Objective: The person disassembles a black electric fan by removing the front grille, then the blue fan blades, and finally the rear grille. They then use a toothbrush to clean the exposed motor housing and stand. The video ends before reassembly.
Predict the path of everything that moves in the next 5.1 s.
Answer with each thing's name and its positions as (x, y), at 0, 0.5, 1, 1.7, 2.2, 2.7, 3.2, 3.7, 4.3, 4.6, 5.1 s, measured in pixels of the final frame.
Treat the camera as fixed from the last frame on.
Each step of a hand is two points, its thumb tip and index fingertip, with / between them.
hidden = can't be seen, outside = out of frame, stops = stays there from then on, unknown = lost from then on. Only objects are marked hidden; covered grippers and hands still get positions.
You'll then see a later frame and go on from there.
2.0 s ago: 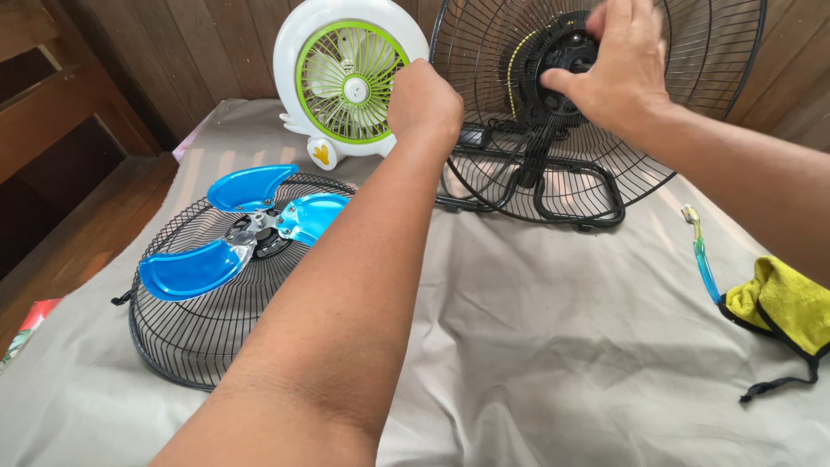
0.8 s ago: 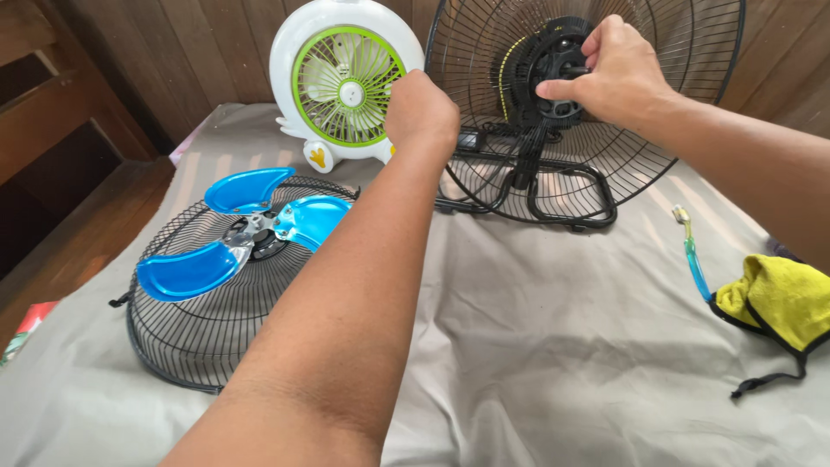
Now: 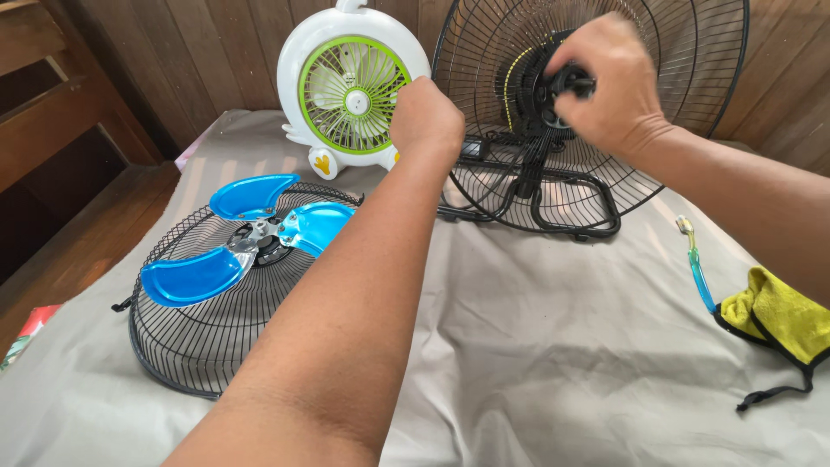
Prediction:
black plastic locking nut: (572, 83) (575, 76) (568, 84) (574, 77) (572, 86) (497, 195) (311, 198) (299, 196) (287, 194) stops
black rear wire fan grille: (584, 84) (584, 82) (586, 79) (584, 78) (583, 77) (580, 78) (580, 78) (580, 78) (574, 81) (582, 77) (770, 64)
right hand: (564, 101)/(565, 74) (565, 96)/(575, 57) (575, 106)/(558, 74) (560, 98)/(580, 54) (579, 105)/(569, 85) (496, 198)/(506, 174) (516, 285)/(509, 258) (545, 317)/(524, 261) (545, 299)/(542, 251) (599, 200)/(591, 198) (674, 186)/(668, 174)

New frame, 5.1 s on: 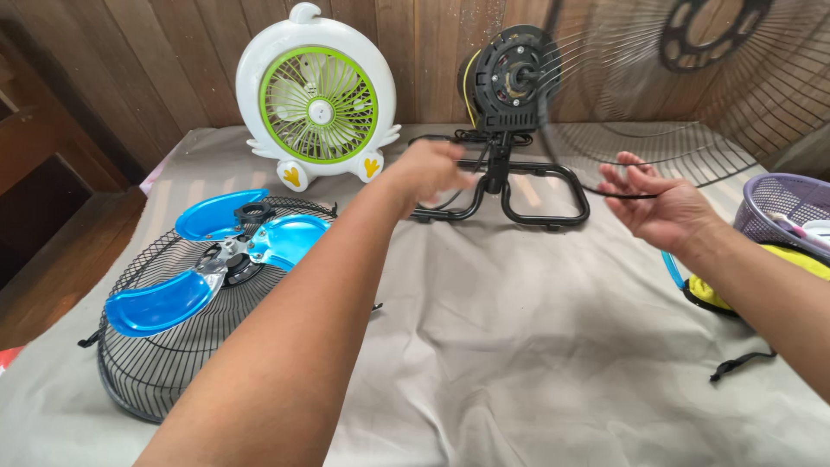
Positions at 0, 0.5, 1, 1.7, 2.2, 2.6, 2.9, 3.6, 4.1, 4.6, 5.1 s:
black rear wire fan grille: (707, 45) (647, 149) (652, 144) stops
black fan motor with stand: (501, 137) (501, 137) (508, 136) (517, 140) (521, 148) (525, 142) (524, 152) (526, 151) (520, 143) stops
blue and yellow-green toothbrush: (670, 263) (670, 263) (670, 263) (670, 263) (670, 263) (670, 263) (670, 263) (700, 194) hidden (638, 50) (631, 52)
left hand: (474, 184)/(465, 157) (450, 258)/(451, 209) (458, 259)/(445, 204) (478, 257)/(457, 219) (458, 251)/(463, 224) (453, 245)/(463, 229) (446, 248)/(460, 241) (545, 115)/(548, 22) (521, 110)/(528, 26) (514, 110)/(515, 34) (513, 119)/(513, 40)
right hand: (632, 170)/(626, 159) (657, 158)/(638, 184) (639, 267)/(658, 241) (635, 265)/(657, 252) (635, 265)/(658, 252) (634, 264)/(658, 251) (635, 261)/(658, 247) (639, 270)/(668, 243) (624, 241)/(621, 238) (628, 110)/(613, 125) (638, 110)/(628, 126)

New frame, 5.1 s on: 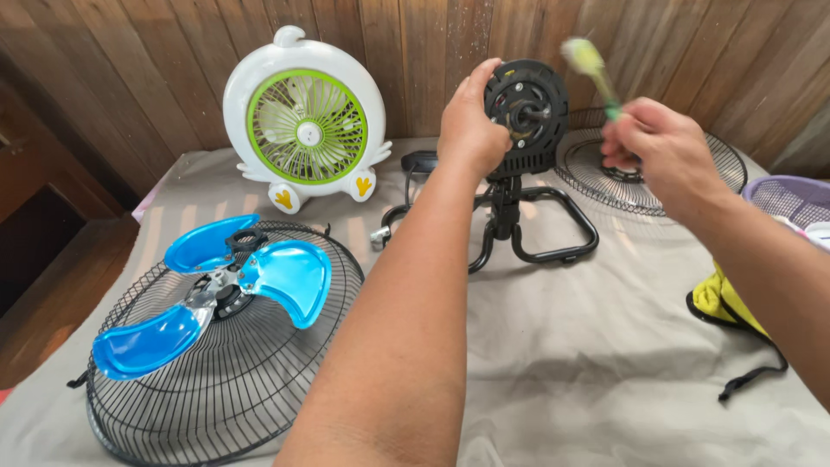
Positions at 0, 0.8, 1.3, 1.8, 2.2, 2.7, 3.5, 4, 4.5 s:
blue and yellow-green toothbrush: (611, 106) (584, 222) (585, 210) (598, 180) (576, 204) (562, 196) (611, 159) (585, 206) (637, 134)
left hand: (502, 146)/(498, 71) (498, 166)/(493, 75) (490, 152)/(494, 74) (487, 150)/(493, 77) (492, 151)/(489, 76) (486, 154)/(488, 75) (490, 150)/(488, 78) (487, 150)/(486, 79) (480, 146)/(481, 77)
right hand: (625, 133)/(617, 149) (608, 208)/(607, 217) (604, 196)/(599, 217) (607, 190)/(603, 212) (586, 213)/(586, 230) (573, 209)/(571, 224) (614, 172)/(612, 205) (597, 210)/(599, 234) (631, 131)/(630, 153)

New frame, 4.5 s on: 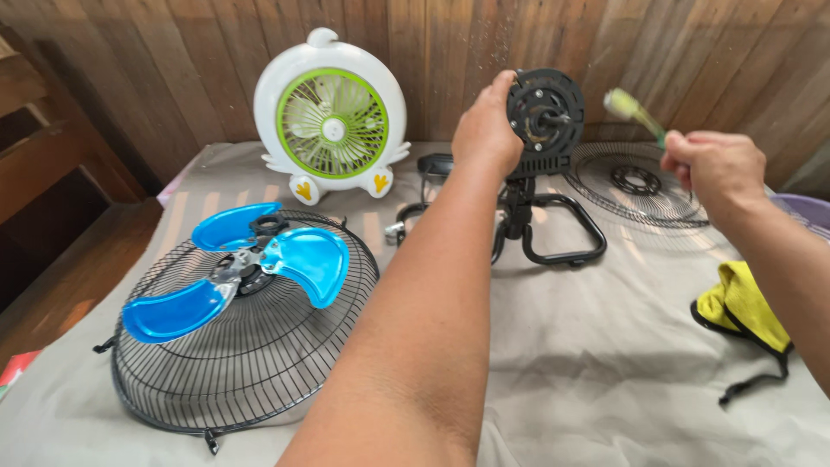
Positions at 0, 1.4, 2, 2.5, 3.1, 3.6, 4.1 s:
blue and yellow-green toothbrush: (659, 135) (592, 193) (634, 129) (627, 142) (553, 187) (570, 194) (581, 197)
right hand: (652, 131)/(650, 153) (614, 183)/(612, 193) (635, 149)/(634, 168) (624, 169)/(620, 185) (560, 189)/(561, 213) (569, 200)/(571, 227) (581, 197)/(572, 216)

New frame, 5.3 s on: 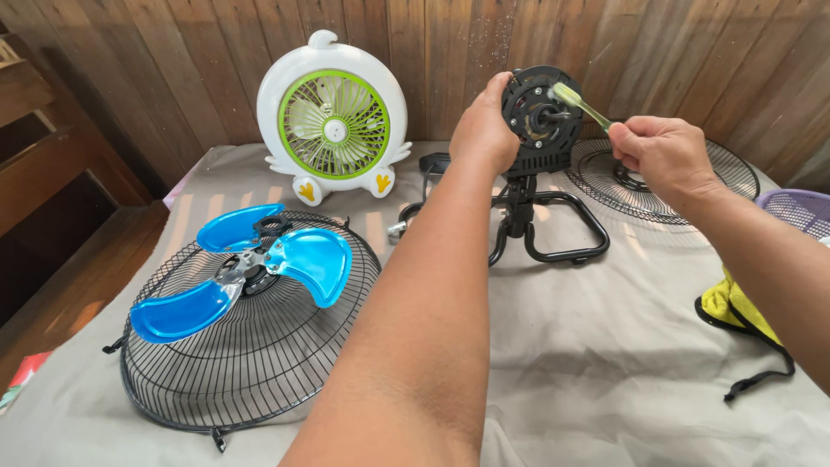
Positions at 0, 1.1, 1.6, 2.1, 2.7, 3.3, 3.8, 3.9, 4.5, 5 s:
blue and yellow-green toothbrush: (603, 122) (601, 198) (567, 227) (563, 197) (601, 198) (590, 213) (596, 184) (590, 199) (608, 170) (541, 218)
right hand: (609, 124)/(605, 147) (614, 194)/(614, 218) (577, 227)/(574, 240) (566, 202)/(565, 227) (605, 202)/(604, 229) (598, 213)/(600, 244) (603, 180)/(609, 221) (604, 186)/(613, 225) (600, 188)/(597, 230) (557, 207)/(573, 249)

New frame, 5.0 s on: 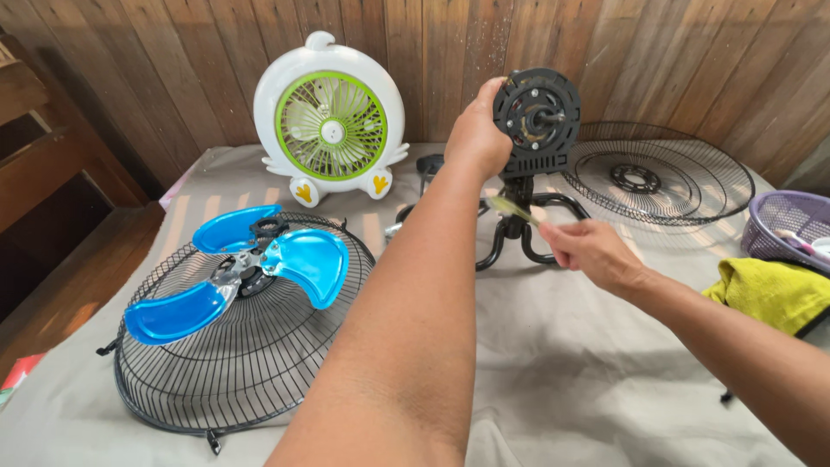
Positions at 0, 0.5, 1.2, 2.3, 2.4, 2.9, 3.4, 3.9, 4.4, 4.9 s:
black fan motor with stand: (520, 178) (520, 178) (517, 176) (516, 180) (516, 184) (519, 186) (521, 183) (540, 172) (529, 172) (530, 171)
blue and yellow-green toothbrush: (537, 222) (556, 203) (557, 157) (572, 83) (611, 62) (584, 98) (601, 110) (637, 90) (622, 117) (614, 127)
left hand: (496, 137)/(501, 79) (496, 124)/(503, 81) (492, 122)/(500, 79) (510, 151)/(487, 85) (518, 158)/(480, 95) (530, 170)/(469, 113) (530, 180)/(480, 105) (534, 132)/(501, 141) (588, 138)/(572, 150) (581, 142)/(579, 139)
right hand: (553, 211)/(569, 253) (559, 203)/(573, 247) (561, 170)/(572, 217) (570, 103)/(572, 158) (568, 74)/(584, 111) (548, 116)/(560, 106) (548, 135)/(567, 90) (624, 98)/(602, 117) (631, 129)/(621, 125) (642, 128)/(633, 125)

